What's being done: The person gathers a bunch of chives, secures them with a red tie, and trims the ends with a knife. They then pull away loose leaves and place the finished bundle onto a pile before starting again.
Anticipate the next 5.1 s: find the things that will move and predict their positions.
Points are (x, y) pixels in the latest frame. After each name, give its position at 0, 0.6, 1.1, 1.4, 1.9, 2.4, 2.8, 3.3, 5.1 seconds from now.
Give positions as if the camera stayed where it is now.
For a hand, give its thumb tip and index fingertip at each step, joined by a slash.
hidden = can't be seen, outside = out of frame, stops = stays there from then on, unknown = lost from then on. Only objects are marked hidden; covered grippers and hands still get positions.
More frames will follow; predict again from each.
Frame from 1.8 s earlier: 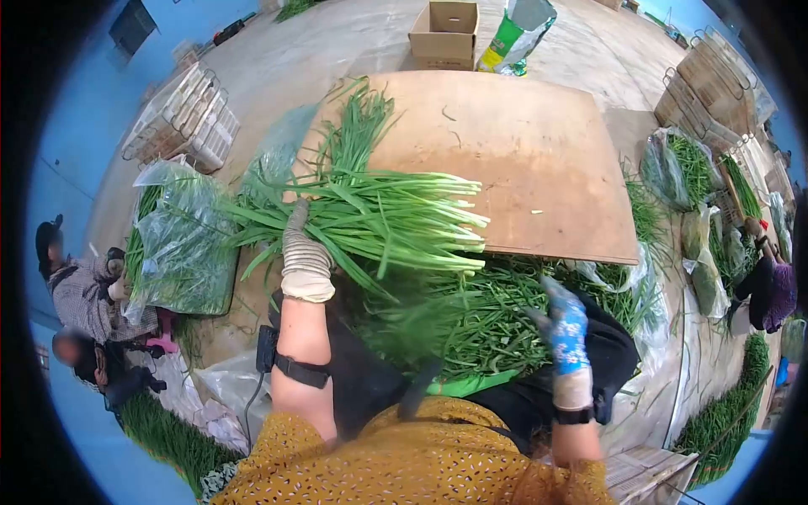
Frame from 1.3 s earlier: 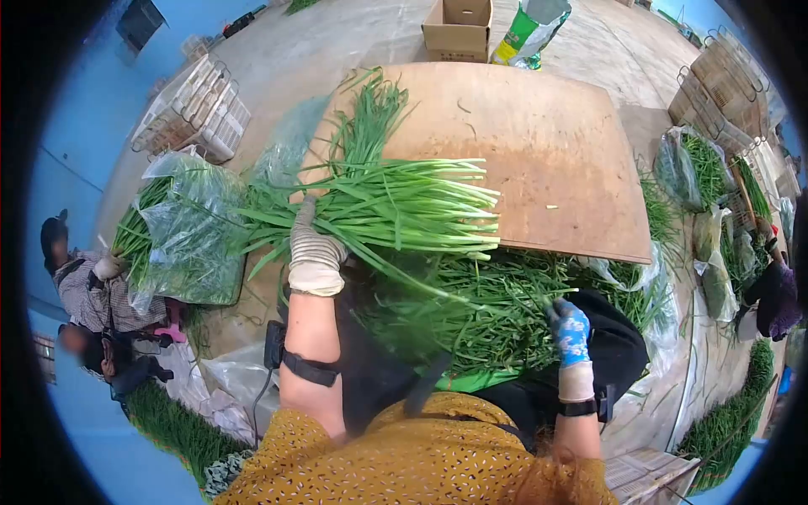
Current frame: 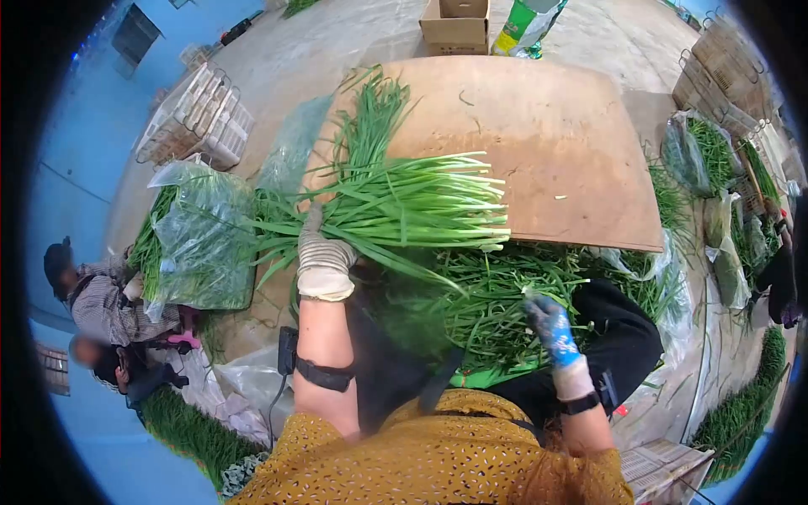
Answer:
large bunch of green chives: (383, 207) (398, 217) (392, 209) (382, 219) (385, 218) (366, 232) (380, 248) (380, 248) (391, 258)
left hand: (312, 199)/(335, 197) (330, 195)/(349, 195) (320, 195)/(343, 180) (311, 200)/(334, 187) (313, 201)/(335, 188) (296, 214)/(317, 200) (300, 220)/(325, 201) (304, 217)/(322, 204) (326, 223)/(346, 213)
right hand: (522, 306)/(522, 302) (509, 261)/(508, 251) (515, 281)/(521, 260) (497, 263)/(501, 264) (473, 265)/(479, 261) (563, 301)/(565, 302) (493, 279)/(480, 271) (533, 288)/(541, 257) (511, 299)/(507, 279)

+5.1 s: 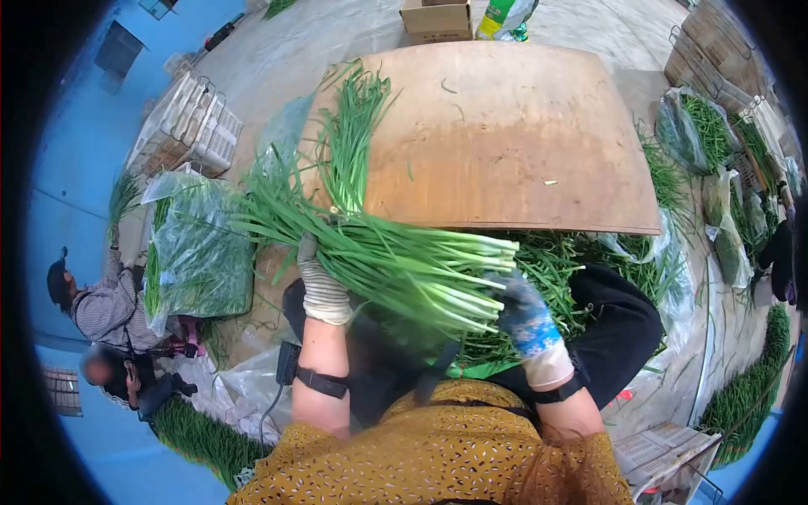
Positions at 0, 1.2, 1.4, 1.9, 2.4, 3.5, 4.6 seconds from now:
large bunch of green chives: (376, 259) (352, 263) (356, 258) (363, 260) (349, 243) (426, 233) (338, 201)
left hand: (308, 228)/(327, 216) (287, 236)/(299, 225) (290, 233)/(302, 225) (309, 227)/(326, 212) (291, 216)/(303, 203) (422, 201)/(460, 193) (285, 161)/(300, 161)
right hand: (499, 296)/(494, 275) (541, 286)/(542, 273) (509, 282)/(505, 267) (488, 310)/(480, 291) (573, 277)/(599, 243) (450, 267)/(407, 253) (539, 274)/(543, 267)

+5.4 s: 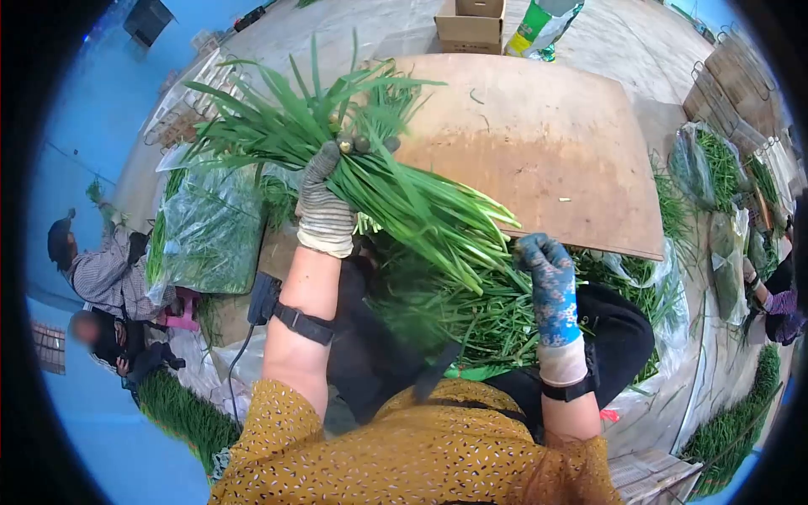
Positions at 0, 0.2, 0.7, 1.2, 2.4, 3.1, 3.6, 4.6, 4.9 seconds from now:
large bunch of green chives: (372, 183) (378, 183) (383, 199) (389, 196) (380, 208) (373, 209) (389, 215) (386, 227) (390, 226)
left hand: (330, 145)/(346, 150) (338, 151)/(355, 151) (343, 163)/(355, 160) (339, 161)/(354, 161) (328, 179)/(341, 173) (312, 180)/(324, 173) (336, 176)/(346, 175) (337, 180)/(352, 175) (341, 178)/(355, 170)
right hand: (519, 245)/(516, 244) (496, 244)/(498, 241) (574, 267)/(561, 274) (494, 253)/(501, 248) (509, 280)/(512, 272) (492, 274)/(493, 260) (507, 261)/(511, 253) (499, 239)/(495, 225) (502, 238)/(502, 232)

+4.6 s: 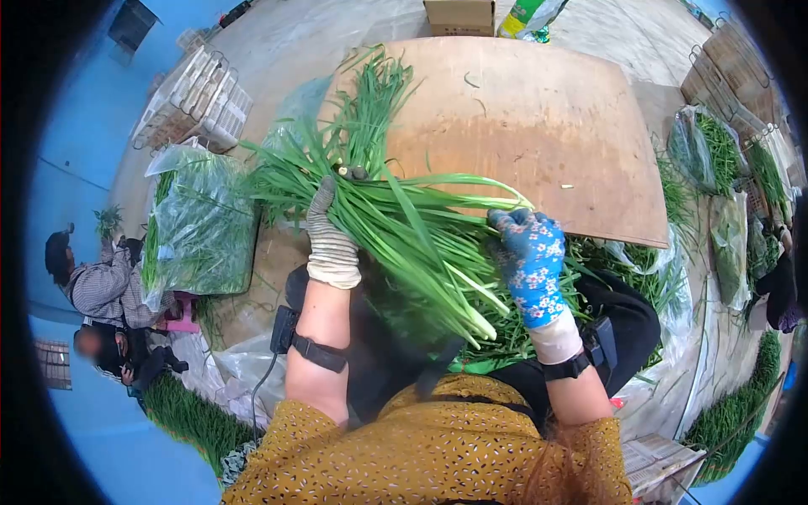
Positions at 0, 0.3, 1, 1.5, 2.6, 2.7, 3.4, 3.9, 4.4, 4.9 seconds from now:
large bunch of green chives: (381, 227) (386, 225) (379, 213) (325, 170) (328, 149) (344, 143) (495, 159) (474, 145) (457, 167) (454, 170)
left hand: (326, 178)/(342, 172) (331, 177)/(345, 167) (328, 168)/(346, 166) (270, 152)/(281, 146) (257, 130)/(272, 123) (279, 118)/(294, 113) (457, 201)/(424, 185) (479, 217)/(497, 228) (464, 236)/(486, 241) (451, 232)/(476, 235)
right hand: (503, 236)/(498, 221) (506, 235)/(506, 228) (501, 234)/(502, 234) (574, 268)/(576, 257) (536, 312)/(536, 310) (556, 288)/(556, 287) (550, 221)/(545, 221) (479, 243)/(499, 219) (496, 255)/(508, 227) (462, 229)/(476, 231)

